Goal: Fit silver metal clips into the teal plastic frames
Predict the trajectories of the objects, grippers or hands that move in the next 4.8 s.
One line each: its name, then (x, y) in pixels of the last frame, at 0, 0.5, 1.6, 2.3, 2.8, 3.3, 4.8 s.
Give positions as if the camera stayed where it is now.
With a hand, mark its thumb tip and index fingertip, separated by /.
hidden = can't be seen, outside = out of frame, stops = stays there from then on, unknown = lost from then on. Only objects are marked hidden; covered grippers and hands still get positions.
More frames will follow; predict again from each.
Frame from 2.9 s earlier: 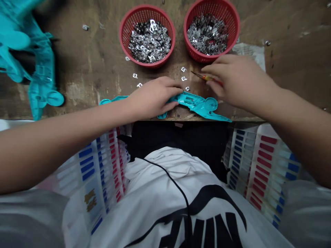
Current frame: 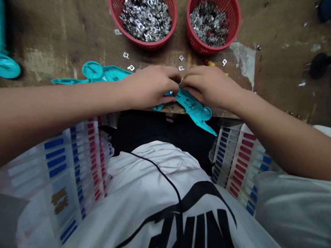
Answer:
red and yellow screwdriver: (213, 65) (213, 65) (213, 65) (213, 65) (213, 65) (213, 65) (192, 91)
teal plastic frame: (161, 93) (156, 91) (153, 92) (154, 94) (154, 92) (155, 91) (162, 98)
right hand: (184, 88)/(175, 92) (184, 97)/(178, 100) (180, 102)/(181, 102) (205, 54)/(194, 59) (214, 36)/(207, 29) unknown

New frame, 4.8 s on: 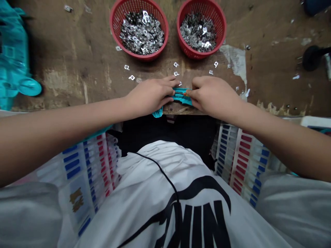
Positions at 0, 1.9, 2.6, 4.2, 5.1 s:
red and yellow screwdriver: (188, 93) (193, 62) stops
teal plastic frame: (159, 102) (268, 39) stops
teal plastic frame: hidden outside hidden (168, 89) (170, 91)
left hand: (170, 98)/(173, 100) (124, 22)/(127, 26) (156, 64)/(155, 76) (144, 44)/(152, 50) (161, 61)/(167, 58)
right hand: (186, 101)/(186, 99) (248, 33)/(252, 22) outside (201, 86)/(199, 90) (200, 89)/(195, 94)

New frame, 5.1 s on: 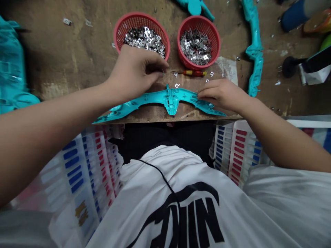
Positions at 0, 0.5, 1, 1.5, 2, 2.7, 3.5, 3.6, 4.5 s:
red and yellow screwdriver: (191, 72) (191, 72) (191, 72) (191, 72) (191, 72) (190, 96) (198, 73) (202, 71) (193, 61)
teal plastic frame: (171, 99) (163, 102) (163, 101) (165, 101) (163, 102) (163, 100) (158, 100) stops
silver metal clip: (164, 70) (175, 84) hidden hidden hidden hidden hidden hidden hidden
left hand: (165, 75)/(169, 71) (177, 83)/(183, 60) (169, 114)/(184, 96) (167, 120)/(182, 102) (170, 117)/(179, 103) (168, 104)/(181, 94) (165, 102)/(175, 91) (165, 102)/(176, 89) (166, 101)/(176, 96)
right hand: (199, 97)/(193, 101) (189, 95)/(182, 93) (188, 96)/(184, 97) (186, 99)/(181, 103) (193, 77)/(187, 72) (191, 98)/(190, 97) (202, 85)/(197, 80) (198, 84)/(194, 79) (182, 108)/(176, 101)

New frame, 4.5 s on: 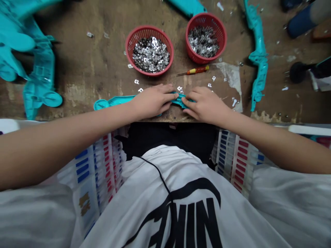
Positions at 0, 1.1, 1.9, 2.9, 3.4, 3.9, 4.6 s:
teal plastic frame: (163, 101) (275, 25) hidden (280, 41) stops
teal plastic frame: (184, 5) (184, 5) hidden (173, 101) stops
left hand: (169, 103)/(179, 99) (183, 127)/(176, 130) (182, 111)/(187, 111) (158, 64)/(154, 74) (149, 69)/(146, 74) (151, 61)/(153, 63) (177, 90)/(177, 90)
right hand: (184, 110)/(179, 104) outside/(248, 9) unknown

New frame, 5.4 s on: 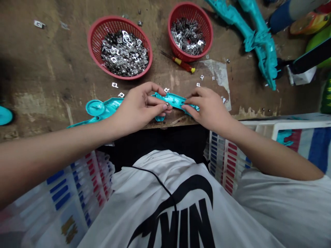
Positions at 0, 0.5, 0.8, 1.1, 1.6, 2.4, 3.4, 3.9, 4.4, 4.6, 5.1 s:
red and yellow screwdriver: (180, 63) (180, 63) (180, 63) (180, 63) (180, 63) (180, 63) (185, 69) (182, 108) (179, 107) (179, 105) (177, 109)
teal plastic frame: (160, 105) (159, 105) (157, 103) (157, 102) (157, 102) (158, 101) (152, 109) (152, 109) (150, 109) (149, 108) (144, 110)
left hand: (170, 108)/(165, 97) (164, 124)/(175, 115) (161, 123)/(166, 121) (165, 124)/(165, 118) (166, 124)/(166, 118) (161, 121)/(165, 117) (159, 113)/(171, 109) (162, 112)/(171, 105) (160, 111)/(172, 103) (160, 109)/(170, 103) (159, 111)/(167, 106)
right hand: (181, 106)/(177, 106) (182, 100)/(179, 102) (179, 107)/(179, 106) (180, 109)/(178, 111) (180, 109)/(178, 113) (182, 108)/(177, 110) (183, 75)/(184, 73) (182, 111)/(180, 109) (182, 108)/(179, 111) (181, 106)/(178, 110) (181, 109)/(177, 112)

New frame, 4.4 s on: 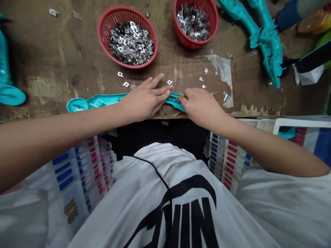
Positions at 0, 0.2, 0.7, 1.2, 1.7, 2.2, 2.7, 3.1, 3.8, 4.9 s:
red and yellow screwdriver: (181, 99) (182, 98) (181, 101) (196, 85) (204, 70) (200, 76) stops
teal plastic frame: (153, 102) (152, 100) (148, 102) (150, 103) (150, 102) (148, 101) (152, 105) (153, 104) (155, 107) (149, 109)
left hand: (162, 102)/(175, 96) (162, 101)/(172, 96) (161, 103)/(169, 99) (165, 102)/(172, 98) (161, 103)/(175, 101) (162, 104)/(173, 102) (159, 101)/(168, 103) (154, 97)/(163, 103) (161, 93)/(165, 100) (171, 111)/(172, 112)
right hand: (184, 101)/(181, 104) (184, 99)/(180, 103) (183, 102)/(179, 105) (187, 92)/(183, 89) (192, 80)/(186, 73) (178, 106)/(173, 105) (196, 92)/(188, 90) (197, 82)/(195, 86) (185, 97)/(182, 102) (182, 107)/(174, 93)

